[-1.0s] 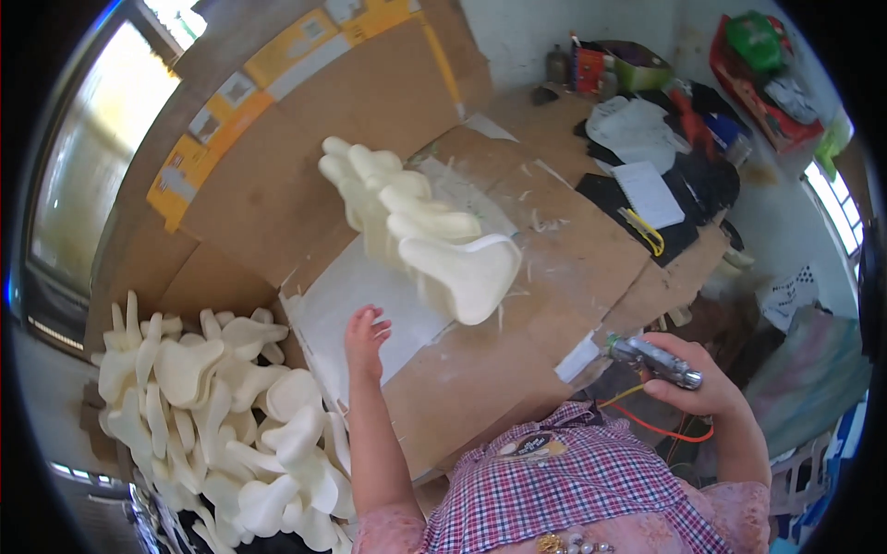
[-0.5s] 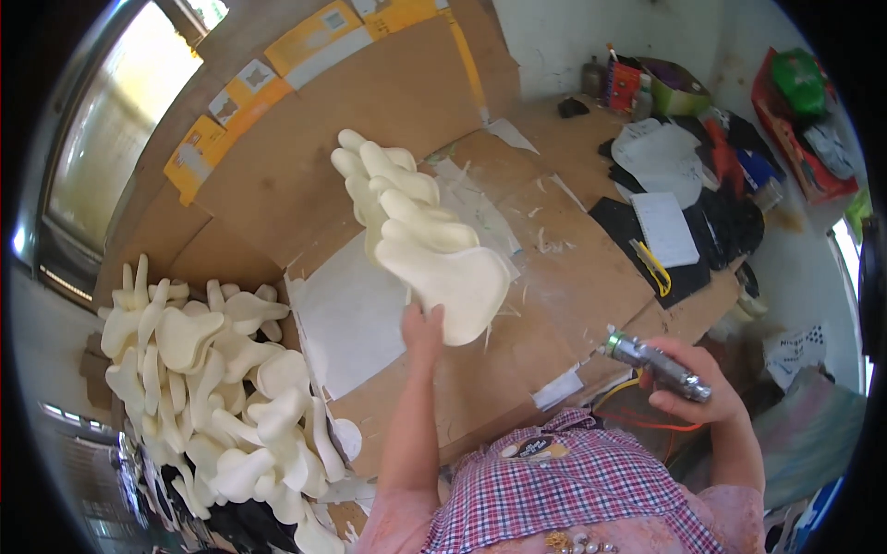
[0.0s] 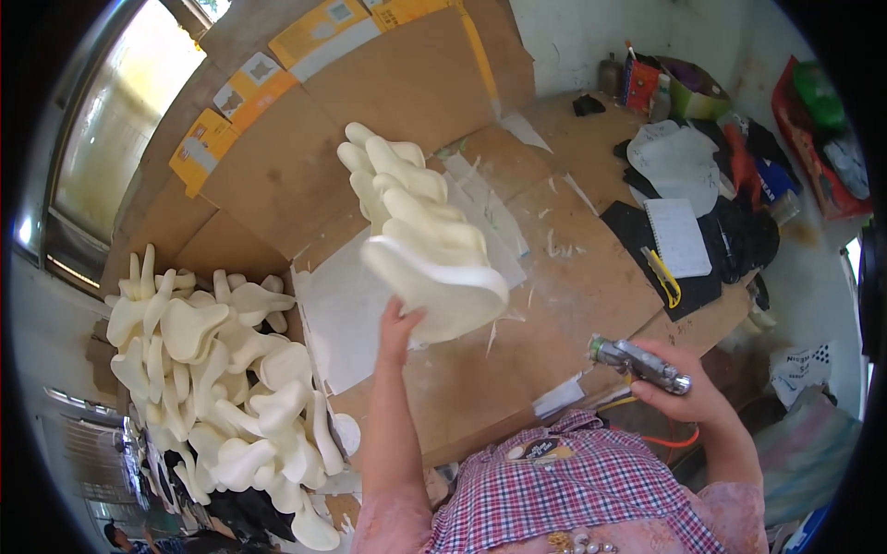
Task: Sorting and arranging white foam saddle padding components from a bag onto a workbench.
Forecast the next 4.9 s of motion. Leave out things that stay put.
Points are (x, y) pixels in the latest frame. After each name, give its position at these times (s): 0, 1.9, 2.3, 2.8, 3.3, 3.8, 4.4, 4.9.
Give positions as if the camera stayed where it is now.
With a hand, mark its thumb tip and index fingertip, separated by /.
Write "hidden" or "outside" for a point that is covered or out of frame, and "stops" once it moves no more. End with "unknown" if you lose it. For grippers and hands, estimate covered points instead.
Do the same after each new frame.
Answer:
metal spray gun: (642, 364) (563, 305) (532, 268) (541, 237) (552, 245) (506, 244) (512, 185) (520, 212)
white foam saddle pad: (424, 215) (227, 195) hidden hidden hidden hidden hidden hidden
white foam saddle pad: hidden (380, 221) (386, 223) (356, 244) hidden hidden hidden hidden
white foam saddle pad: hidden (395, 180) (395, 180) (395, 180) (406, 197) hidden hidden hidden
white foam saddle pad: hidden (317, 167) (317, 167) (317, 167) (317, 167) (317, 167) (303, 196) hidden
left hand: (423, 310)/(417, 293) (237, 266)/(242, 250) (382, 251)/(369, 240) (354, 272)/(350, 265) (403, 230)/(392, 215) (317, 234)/(304, 229) (330, 262)/(320, 250) (384, 188)/(378, 181)
right hand: (636, 392)/(631, 348) (553, 335)/(552, 289) (525, 304)/(523, 250) (527, 269)/(536, 224) (543, 272)/(554, 230) (501, 272)/(501, 234) (502, 214)/(512, 175) (512, 228)/(523, 210)

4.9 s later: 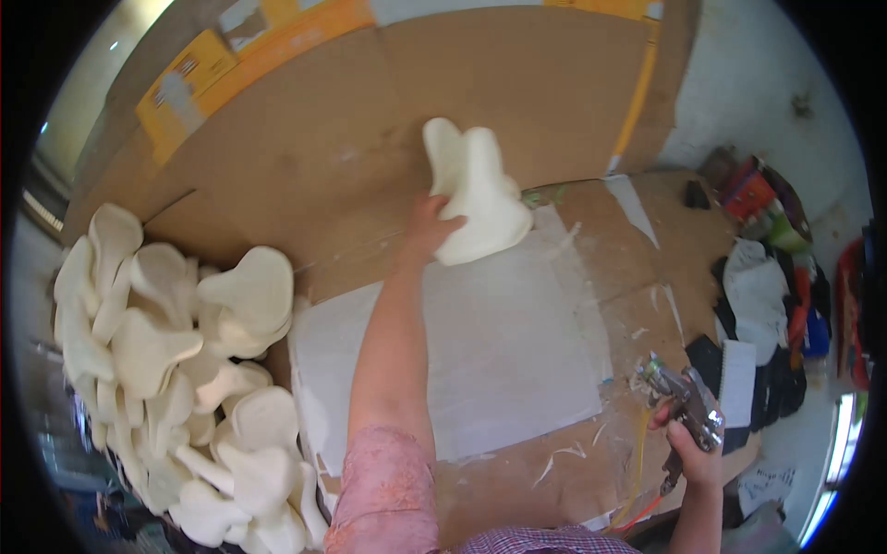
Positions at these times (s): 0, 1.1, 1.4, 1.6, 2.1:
metal spray gun: (683, 397) (546, 402) (537, 408) (536, 419) (568, 431)
bunch of white foam saddle pads: (251, 296) (263, 294) (299, 314) (312, 358) hidden
left hand: (462, 223)/(452, 205) (269, 313)/(271, 319) (293, 357)/(294, 346) (295, 394)/(309, 369) (218, 440)/(221, 411)
right hand: (675, 426)/(678, 385) (537, 421)/(545, 396) (530, 430)/(538, 402) (530, 438)/(537, 408) (557, 453)/(560, 422)

